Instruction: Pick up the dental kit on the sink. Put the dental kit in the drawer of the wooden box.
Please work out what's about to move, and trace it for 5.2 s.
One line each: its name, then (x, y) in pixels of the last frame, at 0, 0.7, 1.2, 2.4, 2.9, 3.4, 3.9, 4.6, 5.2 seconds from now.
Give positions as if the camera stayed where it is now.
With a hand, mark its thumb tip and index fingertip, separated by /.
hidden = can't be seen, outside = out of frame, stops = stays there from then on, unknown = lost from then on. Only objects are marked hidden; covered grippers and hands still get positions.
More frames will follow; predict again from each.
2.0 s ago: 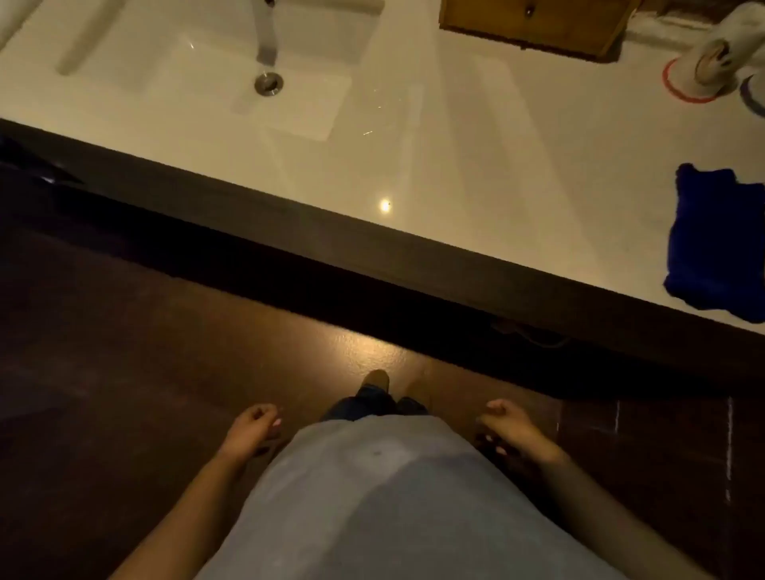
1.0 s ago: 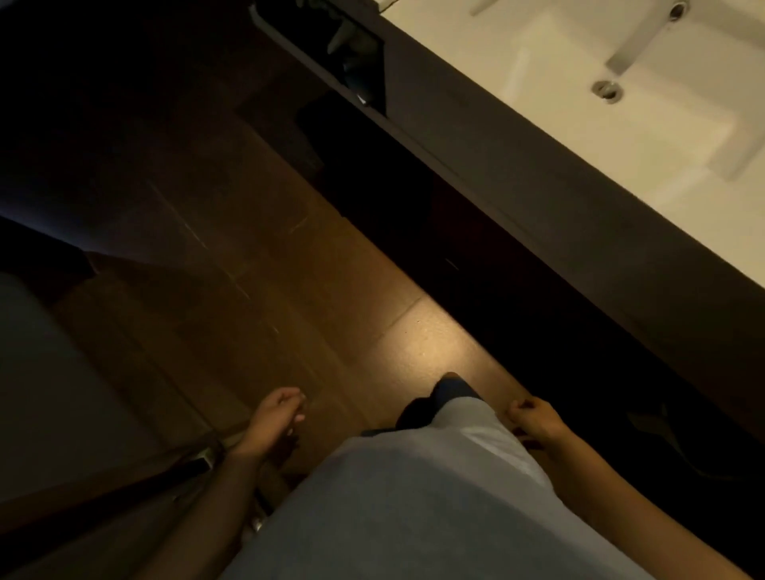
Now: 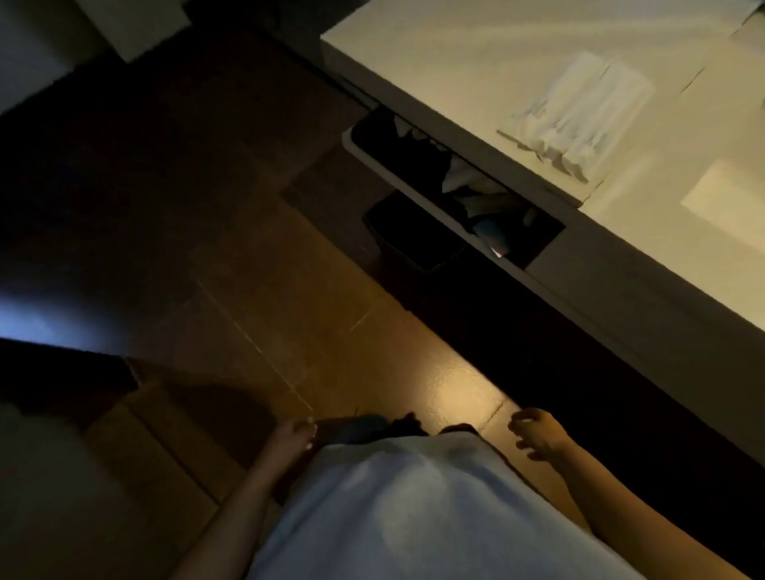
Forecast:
white dental kit packet: (613, 126) (613, 126) (613, 126) (591, 115) (592, 139) (656, 177) (618, 418) outside outside
white dental kit packet: (550, 96) (550, 96) (550, 96) (566, 99) (567, 120) (606, 133) (567, 291) (623, 456) outside
white dental kit packet: (573, 106) (573, 106) (573, 106) hidden hidden (593, 176) (546, 301) hidden hidden
left hand: (313, 426)/(313, 426) (332, 294)/(338, 297) (391, 231)/(395, 230) (579, 112)/(570, 107) (571, 122)/(570, 121) (592, 141)/(606, 137) (545, 280)/(561, 284) (605, 447)/(606, 439) outside
right hand: (513, 425)/(514, 419) (491, 343)/(494, 344) (513, 250)/(517, 242) (575, 107)/(607, 103) (593, 125)/(597, 129) (643, 180)/(655, 163) (593, 422)/(610, 422) outside outside

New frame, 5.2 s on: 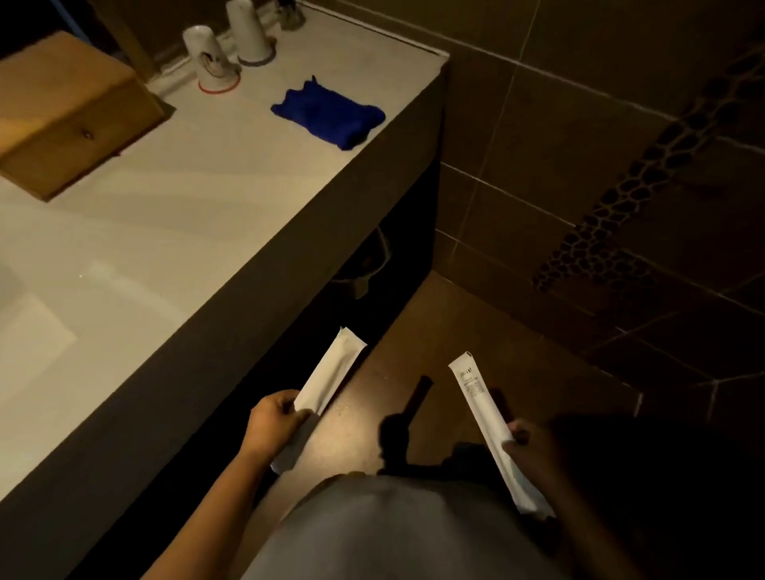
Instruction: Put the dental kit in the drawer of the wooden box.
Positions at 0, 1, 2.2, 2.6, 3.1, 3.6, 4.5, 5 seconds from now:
white dental kit packet: (496, 433) (415, 275) (264, 127) (271, 124) (268, 121) (265, 124) (264, 103) (267, 98)
white dental kit packet: (318, 395) (315, 295) (234, 107) (238, 100) (239, 101) (228, 90) (227, 70) (198, 67)
white dental kit packet: hidden hidden (267, 101) (274, 94) (272, 91) (266, 89) (259, 80) (252, 78)
left hand: (309, 408)/(310, 404) (314, 330)/(308, 320) (240, 124)/(245, 132) (243, 120)/(240, 130) (260, 119)/(207, 97) (295, 150)/(240, 112) (236, 147)/(225, 99) (54, 86)/(37, 67)
right hand: (507, 449)/(506, 437) (435, 275)/(426, 270) (257, 107)/(251, 93) (267, 101)/(263, 88) (271, 108)/(267, 91) (297, 148)/(270, 128) (241, 134)/(233, 97) (162, 127)/(161, 112)

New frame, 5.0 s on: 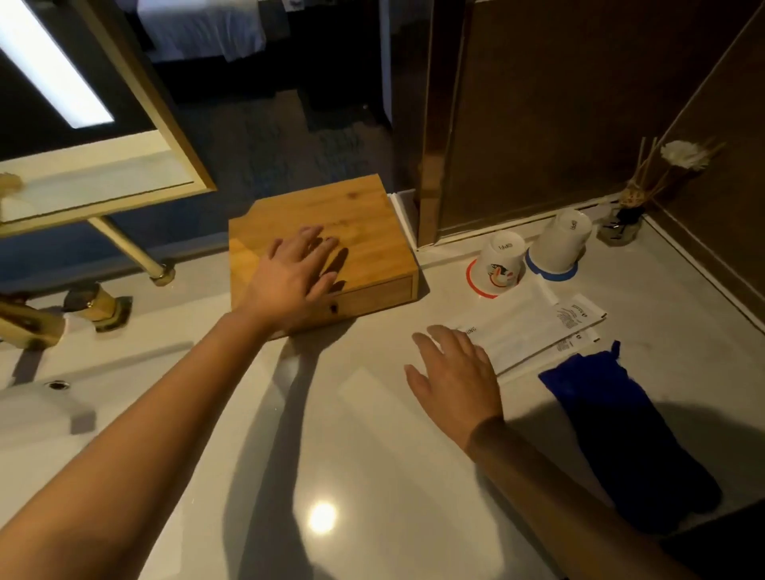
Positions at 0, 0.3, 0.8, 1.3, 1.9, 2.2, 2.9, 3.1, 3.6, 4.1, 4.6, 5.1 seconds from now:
white dental kit packet: (538, 337) (538, 337) (538, 337) (538, 337) (538, 337) (538, 337) (534, 325) (515, 336) (395, 272) (346, 335) (348, 346) (344, 331)
wooden box drawer: (335, 307) (335, 307) (330, 313) (340, 351) (339, 363) stops
left hand: (334, 271)/(334, 236) (299, 260)/(296, 229) (297, 258)/(294, 227) (299, 257)/(295, 226) (296, 270)/(299, 236) (297, 269)/(297, 235) (299, 270)/(299, 235) (298, 269)/(299, 236) (304, 270)/(305, 237) (299, 267)/(300, 233) stops
right hand: (404, 363)/(414, 331) (332, 310)/(345, 324) (327, 314)/(323, 327) (343, 390)/(344, 406) (345, 409)/(344, 417) (393, 405)/(393, 419) (529, 375)/(511, 351) (518, 344)/(509, 329) (376, 226)/(375, 212) (292, 318)/(289, 323) (333, 377)/(334, 356) (322, 369)/(330, 331)

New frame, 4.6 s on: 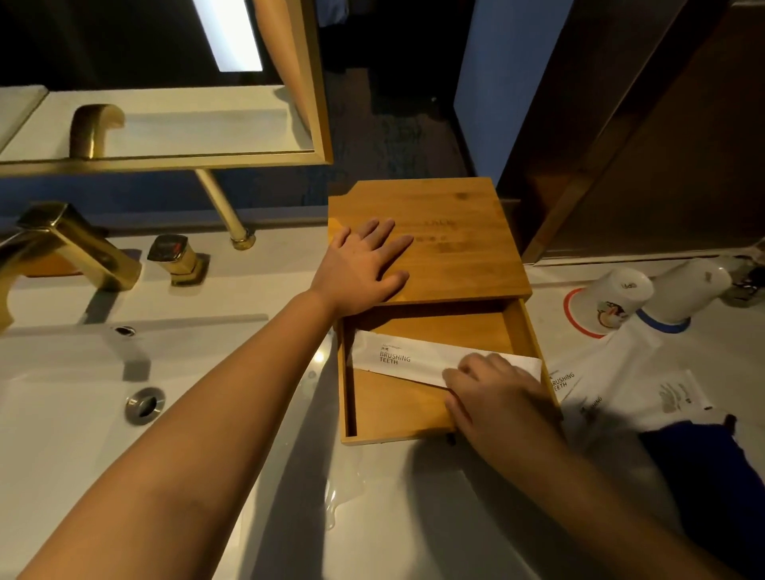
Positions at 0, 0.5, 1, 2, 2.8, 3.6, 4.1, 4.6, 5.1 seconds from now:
white dental kit packet: (442, 362) (438, 344) (428, 337) (423, 311) stops
white dental kit packet: (610, 389) (610, 389) (610, 389) (610, 389) (610, 395) (640, 331) (436, 338) (434, 355) (431, 336)
right hand: (438, 398)/(437, 373) (425, 385)/(432, 344) (396, 371)/(409, 324) (407, 349)/(414, 309) (596, 437)/(585, 398) (660, 333)/(667, 307) (418, 339)/(410, 322) (401, 382)/(401, 348) (388, 378)/(403, 335)

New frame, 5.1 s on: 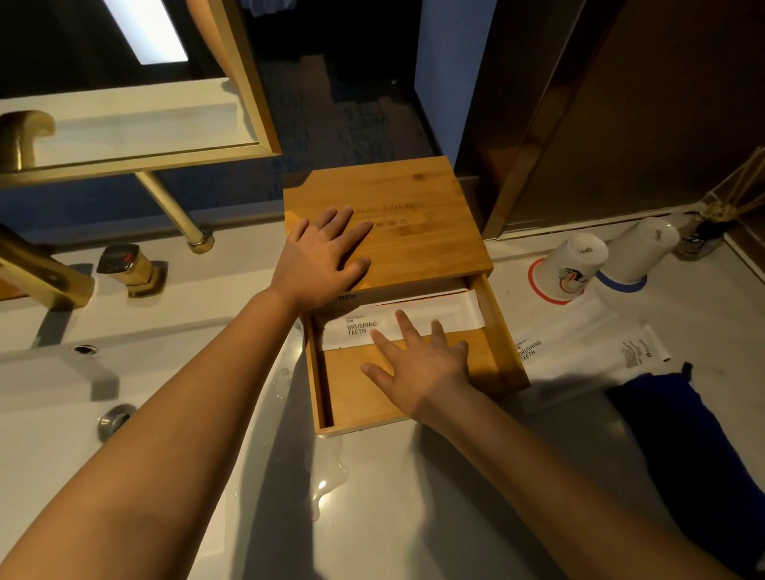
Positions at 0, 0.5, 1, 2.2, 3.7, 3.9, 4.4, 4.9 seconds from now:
white dental kit packet: (598, 366) (598, 366) (598, 366) (616, 349) (407, 358) stops
right hand: (361, 366)/(373, 322) (362, 363)/(369, 322) (498, 357)/(488, 339) (634, 354)/(629, 339) (396, 388)/(408, 345) (400, 387)/(408, 346) (391, 394)/(395, 353) (559, 337)/(552, 311)

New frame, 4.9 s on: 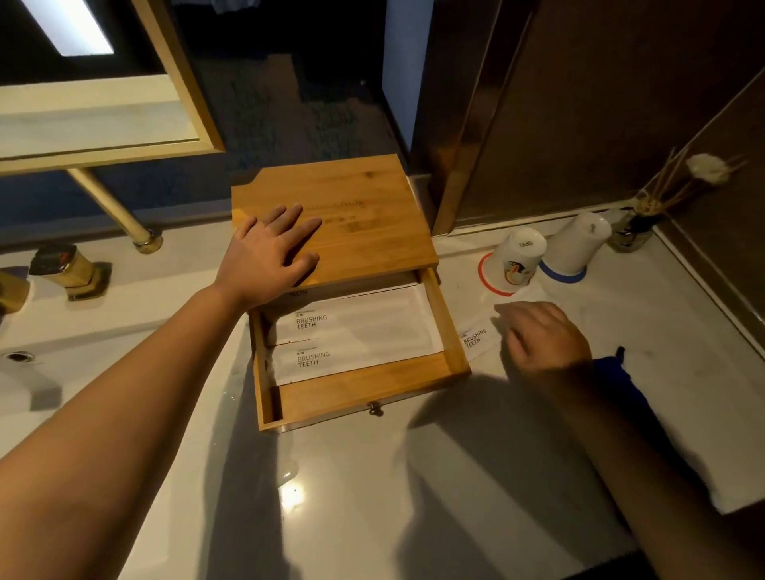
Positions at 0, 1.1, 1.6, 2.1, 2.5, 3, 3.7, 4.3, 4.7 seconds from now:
white dental kit packet: (493, 326) (423, 315) (367, 368) (360, 380) (360, 379) (360, 374) (360, 374) hidden hidden
wooden box drawer: (359, 353) (359, 353) (359, 353) (359, 353) (359, 353) (359, 353) (361, 346) (353, 302) (350, 294)
right hand: (503, 326)/(498, 302) (442, 325)/(449, 310) (362, 375)/(339, 357) (327, 394)/(343, 379) (338, 405)/(348, 377) (381, 419)/(375, 434) (360, 395)/(350, 413) (351, 309)/(339, 322) (347, 296)/(334, 309)

